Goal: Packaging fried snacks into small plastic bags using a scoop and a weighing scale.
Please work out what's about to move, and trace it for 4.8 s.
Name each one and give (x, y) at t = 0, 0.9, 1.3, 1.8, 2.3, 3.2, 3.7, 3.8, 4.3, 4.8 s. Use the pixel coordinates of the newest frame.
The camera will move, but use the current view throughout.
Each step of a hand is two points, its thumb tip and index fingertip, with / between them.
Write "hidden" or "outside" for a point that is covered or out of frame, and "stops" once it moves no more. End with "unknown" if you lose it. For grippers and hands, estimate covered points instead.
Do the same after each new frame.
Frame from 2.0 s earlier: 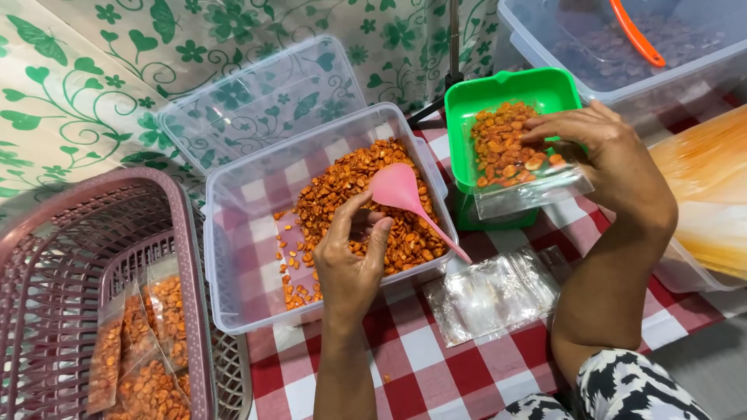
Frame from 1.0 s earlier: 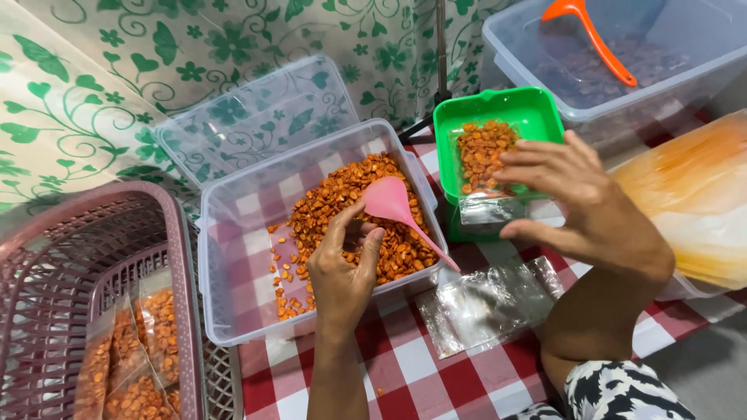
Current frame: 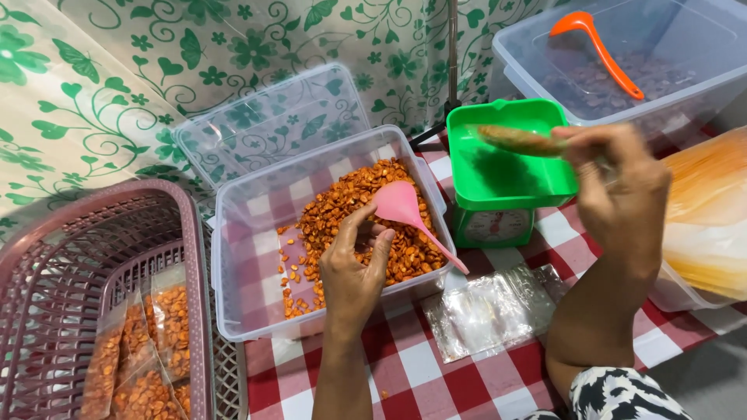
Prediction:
clear plastic bag filled with fried snacks: (528, 142) (478, 225) (454, 254) (459, 218) (429, 228) (429, 231) (419, 217) (420, 216) (326, 191) (332, 189)
left hand: (390, 232)/(375, 205) (361, 265)/(381, 222) (411, 283)/(397, 255) (396, 277)/(376, 253) (420, 291)/(407, 256) (421, 283)/(412, 250) (435, 301)/(403, 256) (437, 299)/(406, 253) (361, 244)/(326, 222) (361, 233)/(329, 210)
right hand: (575, 146)/(570, 147) (564, 183)/(579, 183) (552, 228)/(571, 212) (452, 268)/(448, 236) (454, 277)/(457, 262) (465, 241)/(465, 235) (445, 277)/(453, 264) (446, 273)/(452, 260) (418, 273)/(417, 247) (415, 285)/(415, 254)

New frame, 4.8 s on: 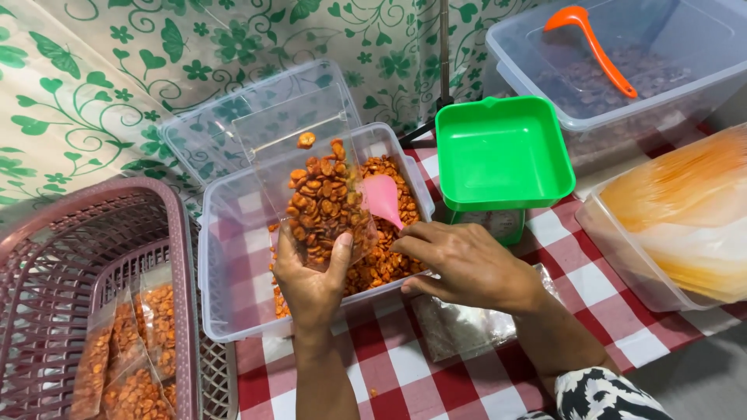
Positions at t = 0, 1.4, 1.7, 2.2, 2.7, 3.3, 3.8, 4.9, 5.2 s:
clear plastic bag filled with fried snacks: (317, 189) (320, 190) (321, 191) (319, 190) (324, 191) (324, 197) (316, 210) (39, 326) (148, 321)
pink plastic scoop: (388, 208) (395, 231) stops
left hand: (347, 235)/(315, 211) (346, 235)/(315, 209) (348, 234)/(316, 212) (349, 234)/(319, 212) (350, 232)/(316, 204) (350, 230)/(322, 204) (355, 229)/(328, 201) (180, 275)/(145, 254) (252, 274)/(226, 236)
right hand: (402, 287)/(402, 255) (427, 274)/(389, 268) (397, 302)/(394, 274) (405, 314)/(392, 279) (404, 308)/(394, 279) (406, 314)/(397, 281) (412, 312)/(393, 275) (428, 333)/(382, 274) (404, 310)/(349, 222)

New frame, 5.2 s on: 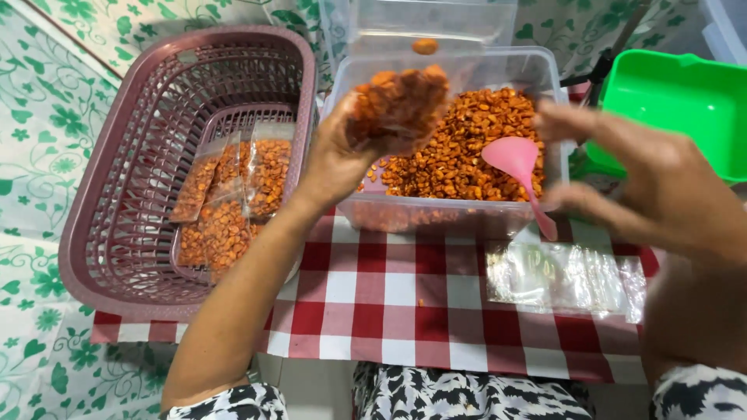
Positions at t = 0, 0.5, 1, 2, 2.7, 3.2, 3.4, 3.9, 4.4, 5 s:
clear plastic bag filled with fried snacks: (399, 93) (479, 113) (384, 100) (200, 178) (237, 153) stops
left hand: (404, 136)/(391, 93) (449, 162)/(455, 123) (343, 145)/(358, 94) (193, 196)/(190, 173) (266, 92)/(258, 43) (591, 210)/(624, 191) (553, 198)/(619, 180) (595, 362)/(658, 338) (564, 324)/(583, 260) (569, 318)/(591, 258)
right hand: (549, 216)/(543, 107) (504, 73)/(521, 65) (583, 124)/(585, 107) (535, 221)/(540, 203) (556, 256)/(544, 209) (655, 264)/(657, 232) (673, 269)/(676, 245) (569, 310)/(568, 265) (559, 314)/(571, 264) (584, 310)/(595, 262)

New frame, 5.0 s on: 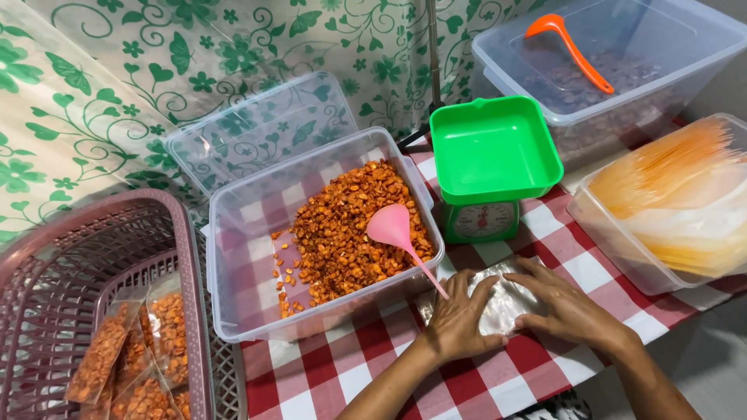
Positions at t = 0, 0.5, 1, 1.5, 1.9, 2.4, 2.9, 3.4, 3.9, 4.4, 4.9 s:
small clear zip bag: (500, 300) (510, 300) (520, 318) (495, 361) (455, 365) (431, 357) (426, 345) (414, 350) (411, 336) (414, 329) (394, 308)
left hand: (504, 341)/(495, 276) (530, 341)/(492, 263) (553, 346)/(508, 273) (514, 400)/(458, 300) (480, 398)/(450, 298) (434, 406)/(427, 299) (453, 390)/(437, 305) (448, 374)/(428, 300) (419, 408)/(399, 289) (430, 389)/(396, 283) (405, 341)/(353, 267)
right hand: (515, 324)/(504, 276) (528, 295)/(521, 263) (520, 308)/(507, 274) (562, 402)/(492, 343) (460, 377)/(448, 364) (446, 360)/(433, 352) (440, 385)/(438, 369) (450, 383)/(437, 370) (454, 378)/(434, 345) (473, 380)/(446, 331) (452, 363)/(421, 304)

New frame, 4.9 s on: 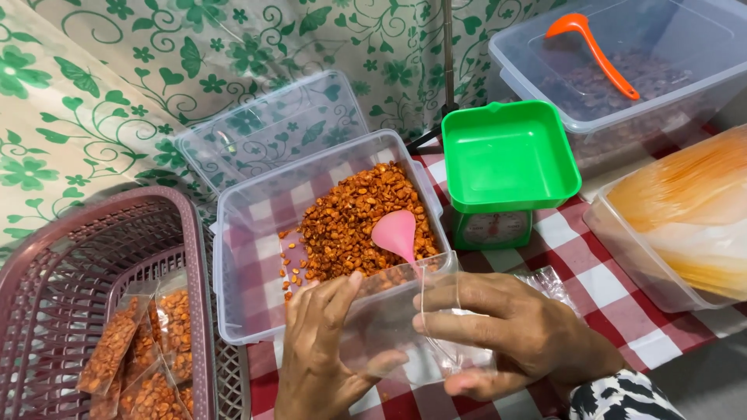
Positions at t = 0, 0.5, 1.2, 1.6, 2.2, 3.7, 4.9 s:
pink plastic scoop: (402, 243) (402, 243) (402, 243) (402, 243) (402, 243) (287, 227) (332, 278)
small clear zip bag: (394, 327) (363, 285) (357, 280) (350, 274) (267, 278) (253, 257) (249, 260)
left hand: (406, 357)/(354, 280) (372, 297)/(328, 249) (385, 313)/(321, 244) (405, 312)/(368, 256) (297, 280)/(229, 251) (282, 259)/(210, 233) (275, 261)/(207, 235)
right hand: (452, 389)/(422, 324) (422, 326)/(395, 296) (423, 310)/(387, 295) (394, 331)/(363, 309) (408, 331)/(386, 277) (291, 237)/(303, 225) (333, 260)/(340, 253)

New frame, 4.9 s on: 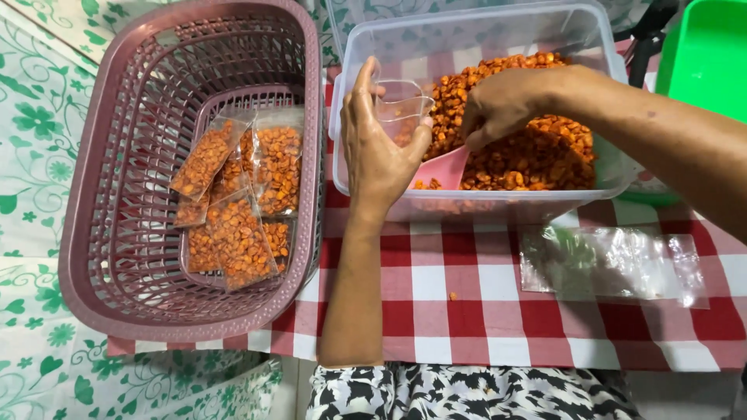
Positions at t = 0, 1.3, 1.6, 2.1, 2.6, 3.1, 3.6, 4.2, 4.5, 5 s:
pink plastic scoop: (445, 169) (447, 36) (399, 105) (423, 133) (450, 164) (516, 69) (456, 57) (478, 11) (416, 71) (390, 130)
small clear zip bag: (399, 110) (406, 111) (404, 110) (405, 110) (405, 111) (411, 112) (415, 127) stops
left hand: (423, 121)/(368, 62) (433, 129)/(377, 65) (431, 127)/(375, 62) (436, 133)/(383, 62) (436, 127)/(379, 57) (437, 130)/(389, 63) (446, 132)/(384, 66) (444, 131)/(389, 67) stops
right hand: (466, 147)/(469, 144) (509, 14)/(517, 25) (413, 109)/(432, 106) (425, 153)/(419, 146) (482, 144)/(477, 149) (585, 51)/(571, 47) (522, 47)/(540, 70) (555, 6)/(547, 36) (469, 68)/(469, 73) (422, 111)/(426, 125)

